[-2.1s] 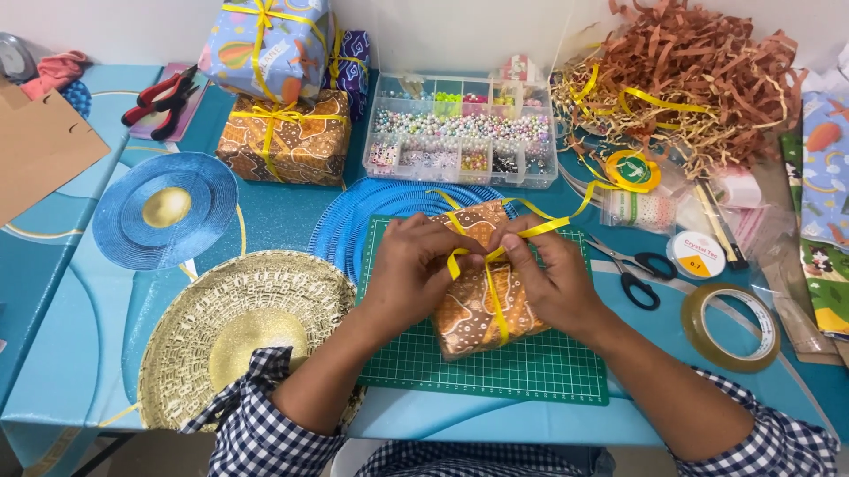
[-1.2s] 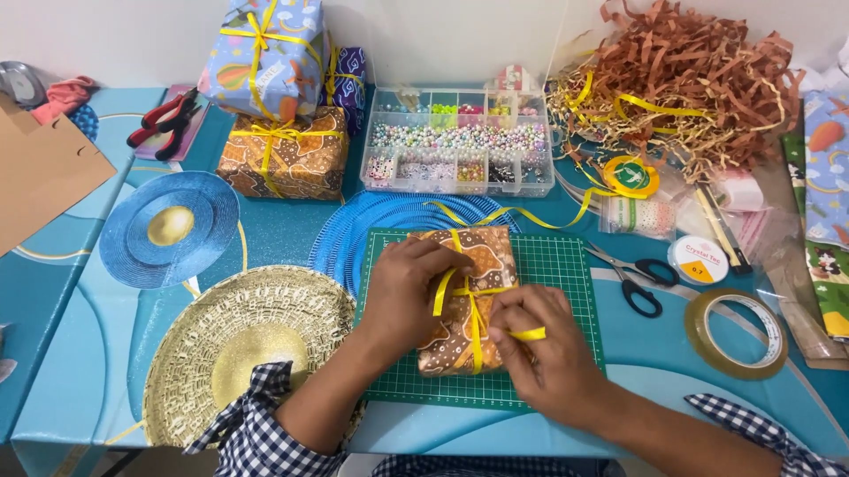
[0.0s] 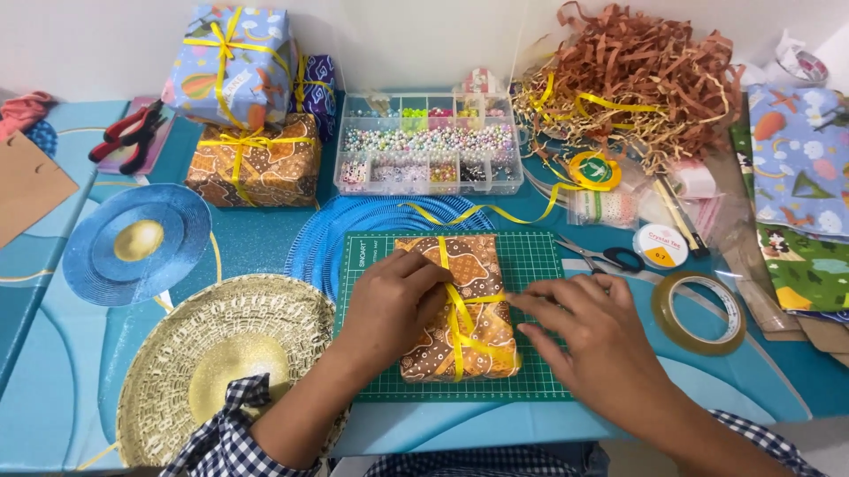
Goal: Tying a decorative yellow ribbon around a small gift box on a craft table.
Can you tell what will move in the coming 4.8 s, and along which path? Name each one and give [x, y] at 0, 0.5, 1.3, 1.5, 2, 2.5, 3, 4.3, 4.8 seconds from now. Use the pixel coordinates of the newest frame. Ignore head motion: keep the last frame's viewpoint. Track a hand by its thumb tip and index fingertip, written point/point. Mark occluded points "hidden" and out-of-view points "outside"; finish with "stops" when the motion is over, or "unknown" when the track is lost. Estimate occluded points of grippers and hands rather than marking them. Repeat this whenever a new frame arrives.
left hand: [446, 283]/[448, 277] [442, 283]/[445, 282] [443, 282]/[448, 281] [441, 282]/[446, 280] [443, 277]/[442, 278] [433, 281]/[444, 282] [420, 288]/[429, 293] [427, 296]/[436, 299] [411, 293]/[422, 288]
right hand: [522, 329]/[508, 299] [458, 352]/[425, 346] [493, 297]/[488, 292] [504, 300]/[490, 299] [510, 318]/[505, 329] [468, 304]/[472, 308] [456, 292]/[451, 293] [459, 297]/[455, 297] [464, 302]/[465, 304]

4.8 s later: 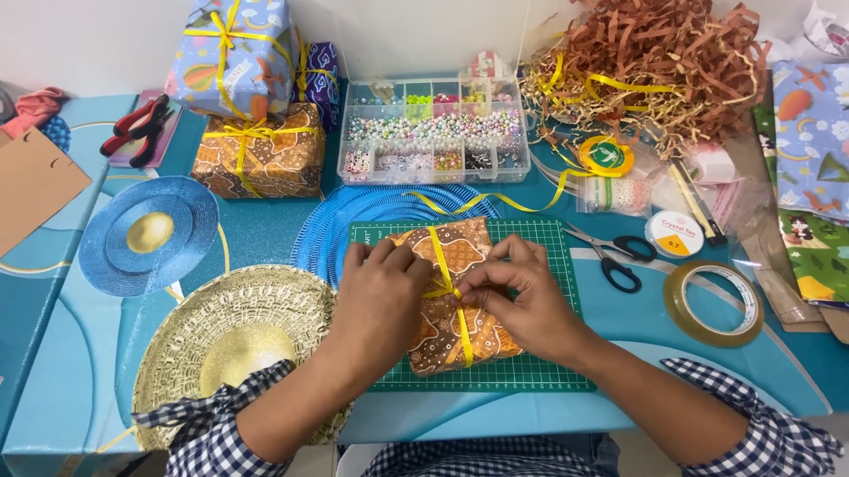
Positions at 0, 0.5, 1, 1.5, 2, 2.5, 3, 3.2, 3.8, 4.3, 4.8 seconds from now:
left hand: [411, 285]/[422, 280] [414, 294]/[435, 282] [412, 298]/[423, 293] [447, 292]/[448, 288] [456, 298]/[463, 294] [445, 278]/[447, 294] [450, 284]/[431, 268] [453, 286]/[434, 269] [452, 291]/[448, 286] [447, 277]/[448, 289] [440, 283]/[452, 282]
right hand: [464, 294]/[465, 297] [459, 285]/[463, 271] [457, 284]/[457, 274] [458, 284]/[459, 274] [463, 282]/[461, 282] [460, 289]/[459, 290] [460, 304]/[462, 293] [465, 294]/[464, 294] [465, 287]/[464, 287] [462, 288]/[467, 288] [460, 309]/[457, 286]

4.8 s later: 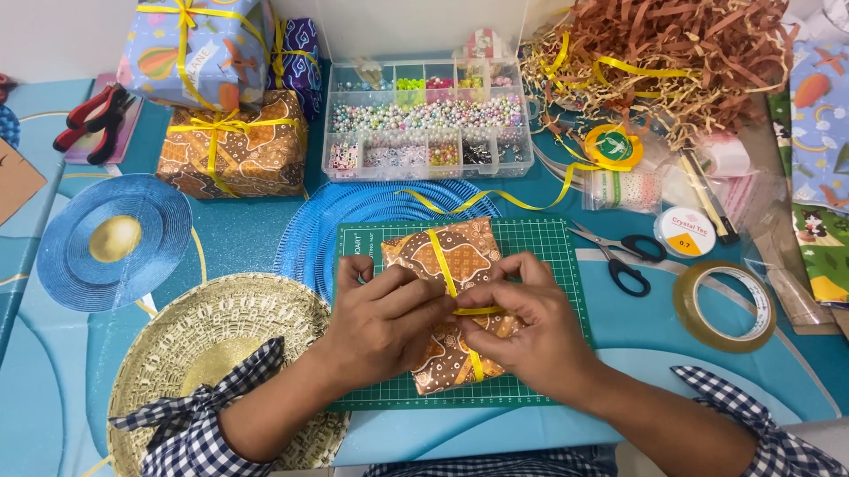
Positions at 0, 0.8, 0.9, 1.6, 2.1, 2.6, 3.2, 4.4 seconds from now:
cut length of yellow ribbon: [458, 309] [458, 301] [459, 300] [467, 296] [468, 303] stops
left hand: [442, 303]/[455, 300] [440, 319]/[438, 324] [441, 318]/[440, 325] [455, 290]/[450, 305] [451, 283]/[470, 289] [463, 302]/[472, 292] [465, 296]/[467, 291] [467, 314]/[462, 309]
right hand: [463, 325]/[459, 300] [457, 319]/[457, 305] [458, 316]/[457, 312] [486, 297]/[481, 296] [469, 313]/[473, 305] [464, 318]/[476, 300] [472, 313]/[476, 309] [490, 293]/[490, 294]

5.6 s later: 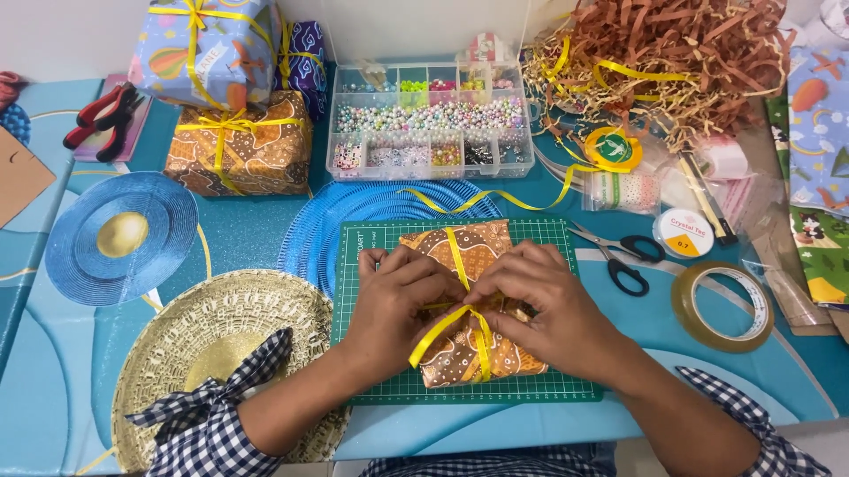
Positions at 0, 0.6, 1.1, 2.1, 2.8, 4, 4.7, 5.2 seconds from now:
left hand: [478, 318]/[464, 299] [463, 306]/[463, 300] [454, 298]/[462, 299] [446, 309]/[455, 303] [445, 295]/[450, 300] [411, 309]/[431, 315] [447, 289]/[448, 288] [432, 315]/[434, 312]
right hand: [476, 315]/[469, 306] [487, 325]/[492, 323] [488, 307]/[488, 305] [505, 338]/[509, 338] [520, 358]/[503, 370] [480, 320]/[475, 319] [479, 320]/[481, 310] [477, 322]/[478, 311]

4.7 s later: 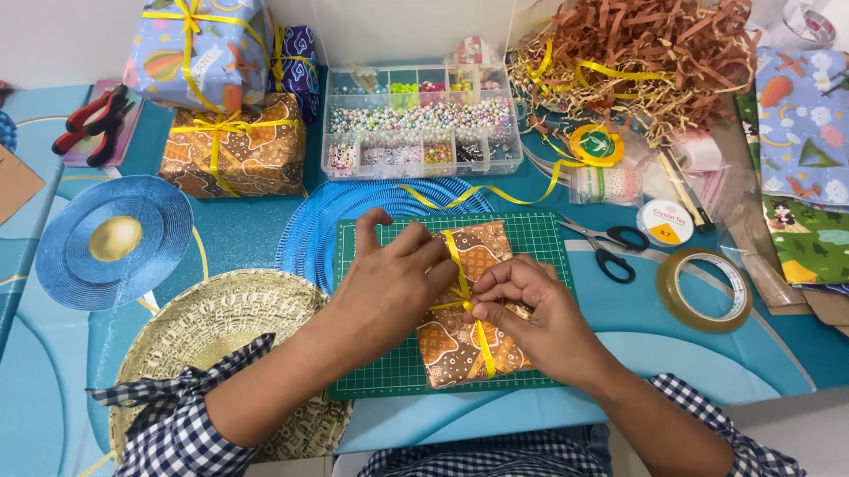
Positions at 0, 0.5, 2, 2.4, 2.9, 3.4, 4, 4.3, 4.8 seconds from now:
left hand: [444, 279]/[446, 279] [430, 306]/[432, 303] [465, 322]/[465, 318] [468, 307]/[464, 314] [471, 308]/[464, 311] [476, 306]/[469, 306] [472, 318]/[470, 277] [478, 316]/[474, 294] [473, 298]/[471, 291]

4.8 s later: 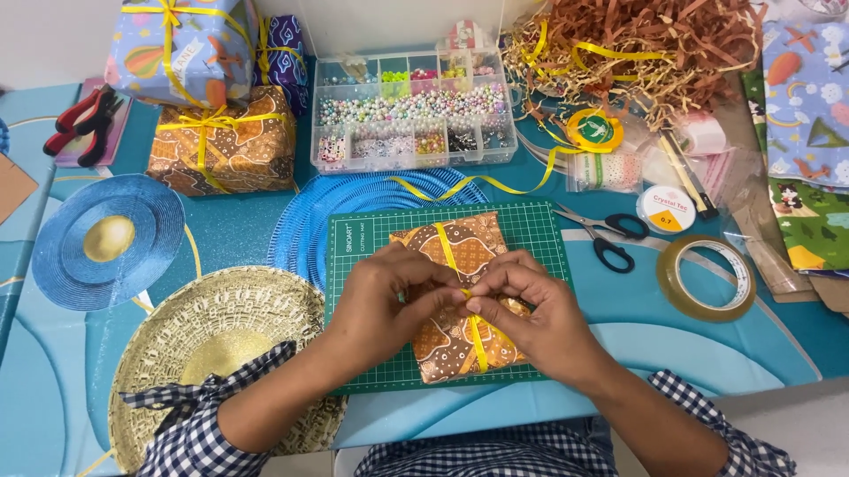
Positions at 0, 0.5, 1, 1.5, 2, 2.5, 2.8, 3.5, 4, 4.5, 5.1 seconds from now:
left hand: [464, 294]/[462, 287] [473, 319]/[472, 313] [471, 305]/[464, 303] [470, 313]/[465, 280] [457, 315]/[465, 270] [461, 311]/[457, 308] [460, 307]/[455, 303] [452, 301]/[445, 301] [455, 299]/[445, 304] [457, 302]/[452, 305] [455, 296]/[451, 300]

